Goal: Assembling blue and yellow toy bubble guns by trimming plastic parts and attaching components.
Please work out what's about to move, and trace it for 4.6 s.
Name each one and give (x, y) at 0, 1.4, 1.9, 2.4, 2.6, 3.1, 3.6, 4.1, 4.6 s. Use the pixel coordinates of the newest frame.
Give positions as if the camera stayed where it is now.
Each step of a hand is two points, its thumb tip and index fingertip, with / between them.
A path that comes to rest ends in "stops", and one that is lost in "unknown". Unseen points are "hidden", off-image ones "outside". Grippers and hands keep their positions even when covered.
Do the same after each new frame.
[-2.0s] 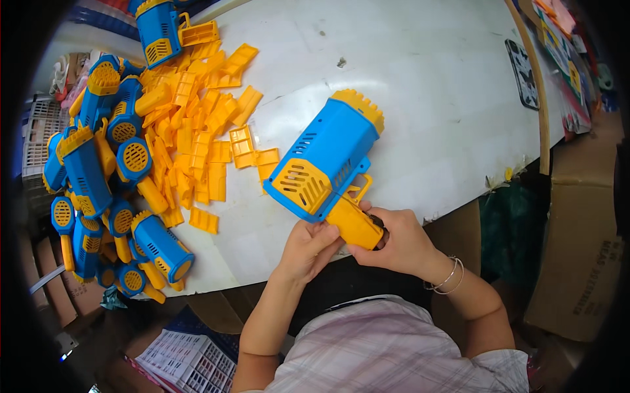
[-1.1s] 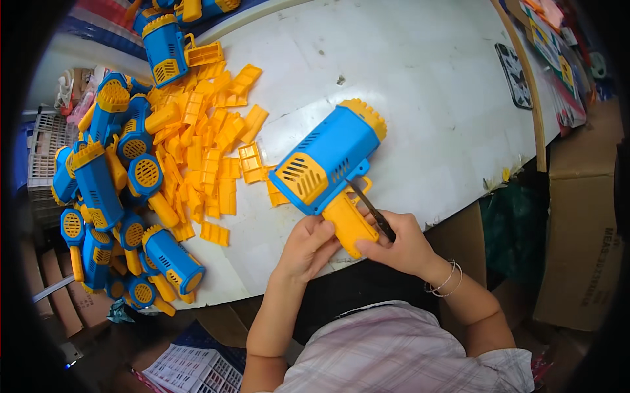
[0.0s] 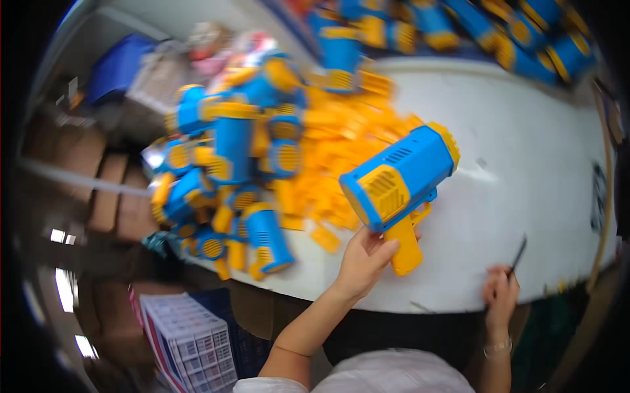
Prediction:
blue and yellow bubble gun: (399, 184) (210, 76) stops
blue and yellow bubble gun: (342, 61) (337, 66) (475, 198) (479, 209) stops
black trimming knife: (516, 259) (476, 239) (490, 253) (483, 264) (442, 257) (411, 272) (413, 262) (415, 252) (397, 274)
yellow plastic handle cover: hidden hidden hidden (430, 222) (410, 277) (387, 274) (379, 280) (375, 279) (374, 276)
left hand: (390, 243)/(390, 215) (372, 95)/(374, 86) (435, 219)/(452, 205) (415, 223)/(435, 208) (396, 285)/(410, 259) (390, 270)/(397, 277) (377, 274)/(382, 288) (375, 274)/(380, 287) (374, 269)/(377, 283)
right hand: (499, 270)/(487, 272) (463, 254)/(461, 250) (471, 254)/(482, 229) (458, 278)/(464, 254) (421, 283)/(430, 255) (418, 284)/(419, 282) (410, 284)/(421, 286) (405, 288)/(417, 289) (409, 278)/(421, 282)

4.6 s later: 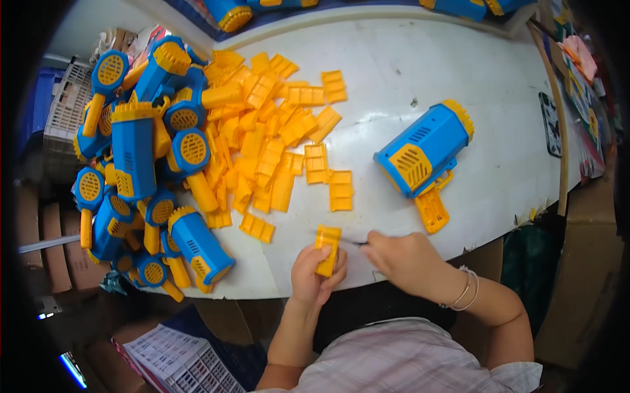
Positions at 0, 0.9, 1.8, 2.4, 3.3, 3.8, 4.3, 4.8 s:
black trimming knife: (352, 242) (341, 242) (341, 238) (360, 229) (365, 233) (360, 233) (364, 231) (371, 207)
yellow plastic handle cover: (327, 251) (331, 247) (326, 246) (356, 265) (354, 237) (358, 239) (355, 245) (352, 246)
left hand: (325, 244)/(333, 258) (326, 243)/(335, 256) (323, 244)/(331, 255) (359, 257)/(361, 264) (362, 239)/(362, 241) (359, 241)/(361, 247) (356, 249)/(357, 253) (354, 250)/(354, 248)
right hand: (367, 244)/(382, 244) (364, 250)/(380, 250) (363, 246)/(379, 245) (357, 240)/(358, 226) (380, 246)/(371, 236) (375, 249)/(374, 239) (379, 241)/(387, 239) (380, 236)/(391, 234)

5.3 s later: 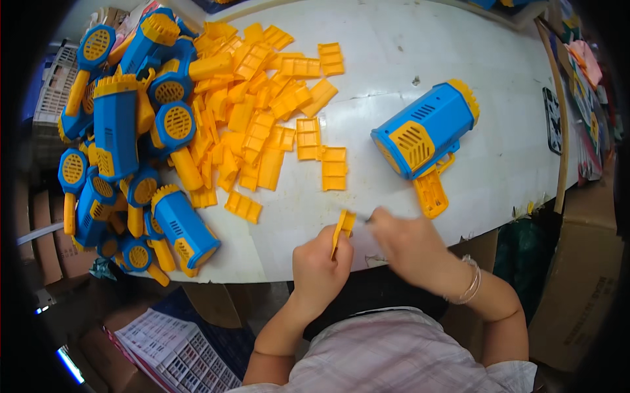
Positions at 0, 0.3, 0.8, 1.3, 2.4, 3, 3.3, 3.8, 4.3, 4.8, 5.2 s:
blue and yellow bubble gun: (426, 133) (426, 133) (426, 133) (426, 133) (418, 134) (420, 141) (419, 142) (405, 168) (409, 172) (407, 174) (406, 157)
black trimming knife: (362, 218) (346, 223) (358, 210) (370, 198) (444, 188) (424, 191) (421, 198) (428, 227) (427, 227) (426, 234) (433, 215)
yellow plastic handle cover: (343, 231) (346, 229) (340, 229) (340, 239) (395, 209) (397, 203) (391, 203) (406, 232) (407, 232) (406, 233) (403, 224)
left hand: (344, 232)/(346, 232) (346, 235)/(351, 236) (340, 233)/(348, 239) (345, 237)/(349, 238) (386, 207)/(388, 199) (392, 206)/(386, 205) (388, 203)/(382, 201) (400, 232)/(404, 207) (400, 231)/(402, 212) (401, 232)/(403, 213) (398, 217)/(406, 200)
right hand: (373, 219)/(385, 218) (369, 232)/(380, 230) (372, 230)/(380, 228) (358, 222)/(355, 200) (434, 198)/(436, 187) (409, 214)/(413, 193) (409, 222)/(401, 202) (405, 265)/(403, 241) (402, 251)/(408, 232) (405, 246)/(415, 227) (416, 232)/(413, 223)

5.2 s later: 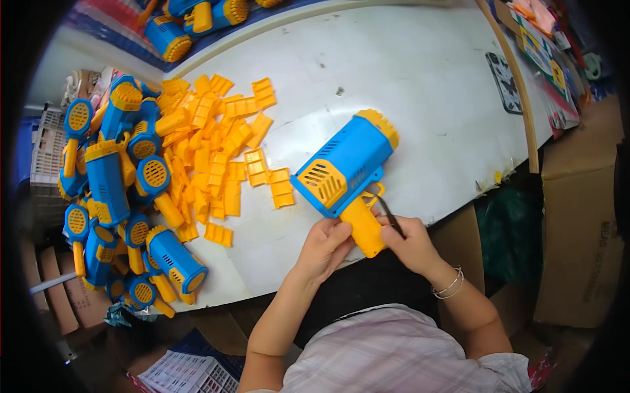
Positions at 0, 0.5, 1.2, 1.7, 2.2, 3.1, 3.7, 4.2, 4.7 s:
blue and yellow bubble gun: (346, 169) (52, 172) (58, 209) stops
black trimming knife: (390, 216) (399, 193) (372, 196) (366, 198) (352, 200) (320, 227) (317, 240) (313, 240) (314, 203)
yellow plastic handle cover: (364, 230) (67, 205) (75, 205) stops
yellow plastic handle cover: hidden hidden hidden hidden hidden (303, 231) (300, 242) (292, 240) (293, 241)
left hand: (347, 224)/(361, 208) (73, 196)/(61, 197) (76, 216)/(61, 230) (70, 228)/(56, 244) (236, 176)/(226, 165) (303, 227)/(315, 237) (293, 238)/(305, 251) (287, 239)/(297, 254) (289, 237)/(300, 250)
right hand: (375, 234)/(373, 227) (390, 199)/(383, 206) (363, 204)/(360, 207) (358, 205)/(355, 206) (357, 211)/(347, 198) (337, 233)/(342, 228) (338, 240)/(342, 237) (328, 249)/(337, 243) (326, 232)/(342, 230)

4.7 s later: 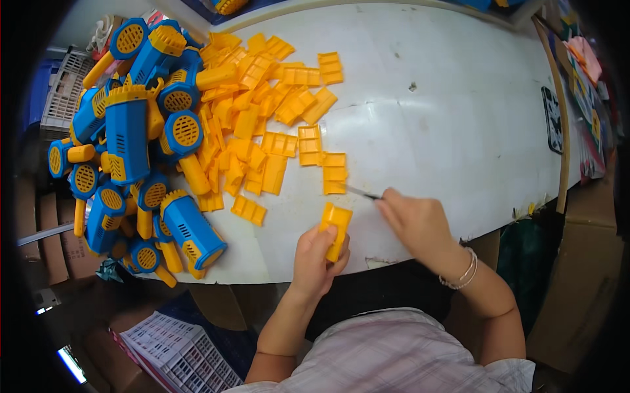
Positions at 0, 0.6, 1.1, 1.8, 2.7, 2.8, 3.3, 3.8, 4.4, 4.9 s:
black trimming knife: (364, 194) (360, 219) (364, 193) (367, 203) (371, 189) (378, 194) (383, 198) (350, 211) (366, 185) (362, 209)
yellow plastic handle cover: (335, 231) (334, 225) (332, 228) (334, 228) (335, 229) (340, 228) (343, 221) (353, 219) (351, 223) (348, 220)
left hand: (331, 226)/(340, 241) (328, 223)/(338, 237) (328, 222)/(337, 236) (331, 220)/(339, 232) (332, 221)/(340, 240) (335, 222)/(343, 241) (330, 210)/(341, 204) (360, 223)/(361, 224) (352, 227)/(349, 235) (348, 227)/(343, 230)
right hand: (372, 227)/(388, 227) (368, 229)/(384, 230) (374, 220)/(388, 222) (381, 214)/(397, 215) (391, 200)/(403, 206) (384, 206)/(390, 209) (366, 216)/(372, 216) (368, 225)/(377, 221) (375, 223)/(385, 223) (374, 220)/(387, 222)

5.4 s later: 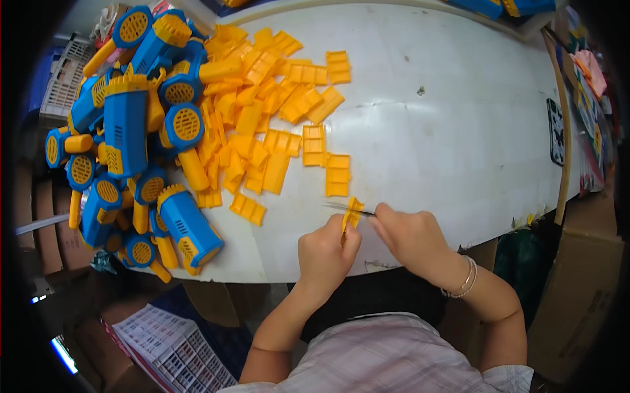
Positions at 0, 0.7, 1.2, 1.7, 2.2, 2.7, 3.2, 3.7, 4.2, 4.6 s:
blue and yellow bubble gun: (476, 7) (476, 7) (476, 7) (476, 7) (474, 8) (418, 99) (389, 113) (382, 164) (375, 192) (370, 194)
black trimming knife: (356, 210) (367, 195) (376, 181) (448, 7) outside (442, 25) (441, 108) (404, 215) (405, 237) (398, 251)
yellow plastic handle cover: (350, 216) (352, 224) (356, 222) (306, 213) (302, 204) (296, 199) (386, 214) (377, 228) (391, 253) (385, 256)
left hand: (349, 228)/(344, 230) (352, 231)/(348, 238) (358, 229)/(355, 229) (313, 216)/(324, 215) (299, 203)/(315, 210) (302, 211)/(307, 192) (377, 219)/(370, 203) (364, 227)/(360, 221) (378, 251)/(378, 222) (374, 251)/(376, 230)
right hand: (379, 217)/(391, 220) (381, 216)/(394, 220) (374, 200)/(372, 187) (445, 24)/(450, 9) (448, 3)/outside (411, 95)/(399, 56) (435, 155)/(444, 131) (387, 235)/(383, 225) (380, 276)/(387, 243) (376, 269)/(381, 249)

